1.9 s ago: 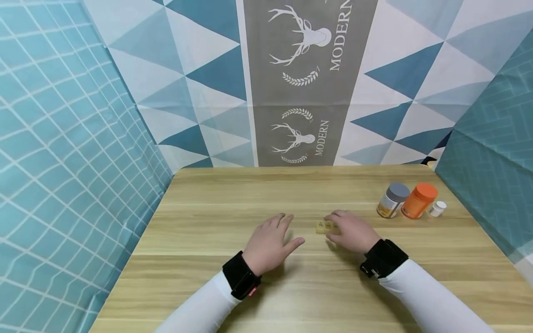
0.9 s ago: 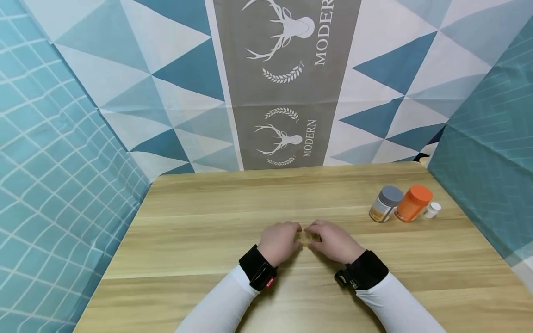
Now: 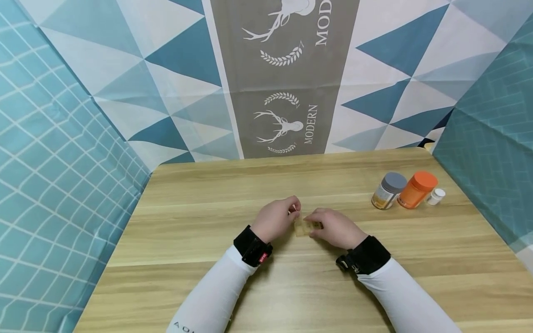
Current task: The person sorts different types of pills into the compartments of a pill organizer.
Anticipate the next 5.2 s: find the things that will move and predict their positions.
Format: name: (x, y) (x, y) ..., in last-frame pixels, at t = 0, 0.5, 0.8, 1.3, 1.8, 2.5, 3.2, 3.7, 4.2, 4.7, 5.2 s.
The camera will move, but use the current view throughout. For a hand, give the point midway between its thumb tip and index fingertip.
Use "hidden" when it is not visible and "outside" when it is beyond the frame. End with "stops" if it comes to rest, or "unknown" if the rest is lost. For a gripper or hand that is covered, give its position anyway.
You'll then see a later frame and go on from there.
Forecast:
gray pill bottle with white and yellow label: (386, 193) (386, 193) (386, 193) (386, 193) (383, 195) (373, 196) (308, 221) (312, 226) stops
gray bottle cap with orange inside: (395, 181) (395, 181) (395, 181) (395, 181) (392, 181) (383, 183) (316, 211) (321, 217) stops
left hand: (295, 215) (292, 216) (291, 220) (290, 207) (289, 193) (293, 196) (313, 222) (321, 231) (315, 232) (320, 230) (316, 228)
right hand: (303, 229) (302, 229) (303, 229) (317, 208) (385, 176) (374, 180) (304, 211) (311, 217) stops

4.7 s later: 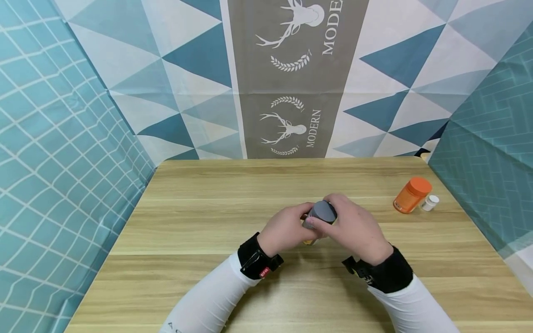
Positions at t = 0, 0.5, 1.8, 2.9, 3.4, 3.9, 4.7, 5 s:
gray pill bottle with white and yellow label: (311, 223) (312, 222) (312, 221) (313, 221) (313, 218) (313, 216) (313, 215) (308, 210)
gray bottle cap with orange inside: (322, 213) (321, 214) (323, 210) (325, 211) (344, 193) (339, 206) (345, 212) (346, 213)
left hand: (321, 226) (317, 224) (321, 222) (321, 223) (318, 218) (317, 216) (317, 214) (314, 212)
right hand: (312, 213) (312, 214) (310, 210) (313, 210) (334, 191) (338, 212) (337, 207) (317, 213)

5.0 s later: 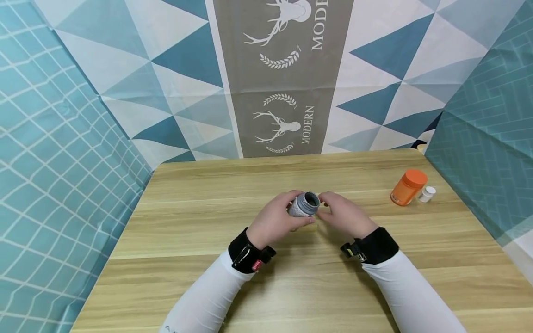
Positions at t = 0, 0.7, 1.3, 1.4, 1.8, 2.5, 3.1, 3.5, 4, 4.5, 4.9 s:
small translucent yellow pill organizer: hidden (304, 224) (309, 225) (310, 224) (311, 224) (313, 224) stops
gray pill bottle with white and yellow label: (301, 207) (279, 214) (283, 219) (284, 220) (285, 219) (288, 218) stops
left hand: (308, 209) (279, 217) (280, 221) (280, 222) stops
right hand: (312, 210) (298, 224) stops

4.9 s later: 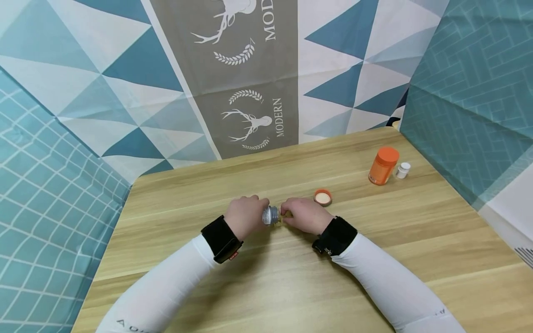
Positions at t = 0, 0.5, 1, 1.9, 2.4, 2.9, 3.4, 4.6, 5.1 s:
gray pill bottle with white and yellow label: (267, 215) (266, 218) (264, 218) (278, 223) (277, 224) (276, 224) (275, 226) (274, 228) (273, 230)
gray bottle cap with orange inside: (323, 197) (323, 197) (323, 197) (317, 195) (317, 196) (298, 194) (275, 203) (274, 216) (273, 218)
left hand: (259, 220) (263, 221) (262, 220) (277, 226) stops
right hand: (278, 220) (278, 221) (277, 212) (306, 199) (307, 200) (283, 197) (272, 212) (270, 227) (263, 224)

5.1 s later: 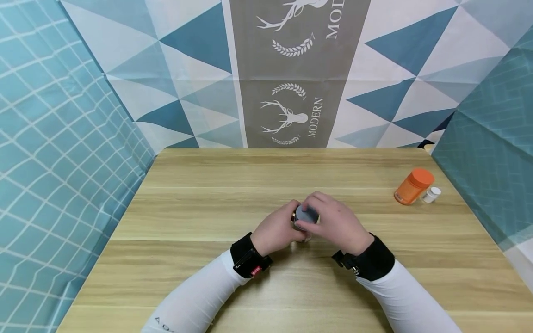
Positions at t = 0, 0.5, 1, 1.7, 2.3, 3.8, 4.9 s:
right hand: (296, 220) (298, 213) (295, 215) (298, 215) (296, 210) (298, 217) (299, 219)

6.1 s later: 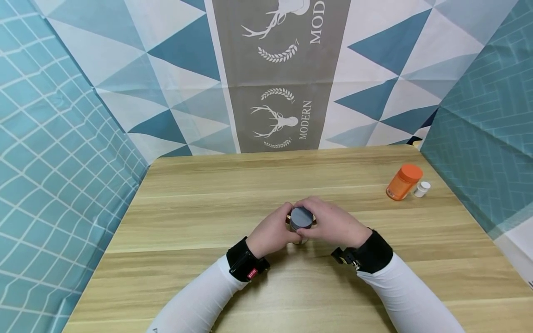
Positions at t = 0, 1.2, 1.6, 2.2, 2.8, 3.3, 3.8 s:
gray pill bottle with white and yellow label: (297, 227) (372, 183) stops
gray bottle cap with orange inside: (301, 217) (382, 170) stops
left hand: (299, 228) (284, 197) (284, 198) (283, 207) (287, 211) (285, 209) (289, 218)
right hand: (292, 221) (377, 167) (376, 169) (336, 176) (296, 218) stops

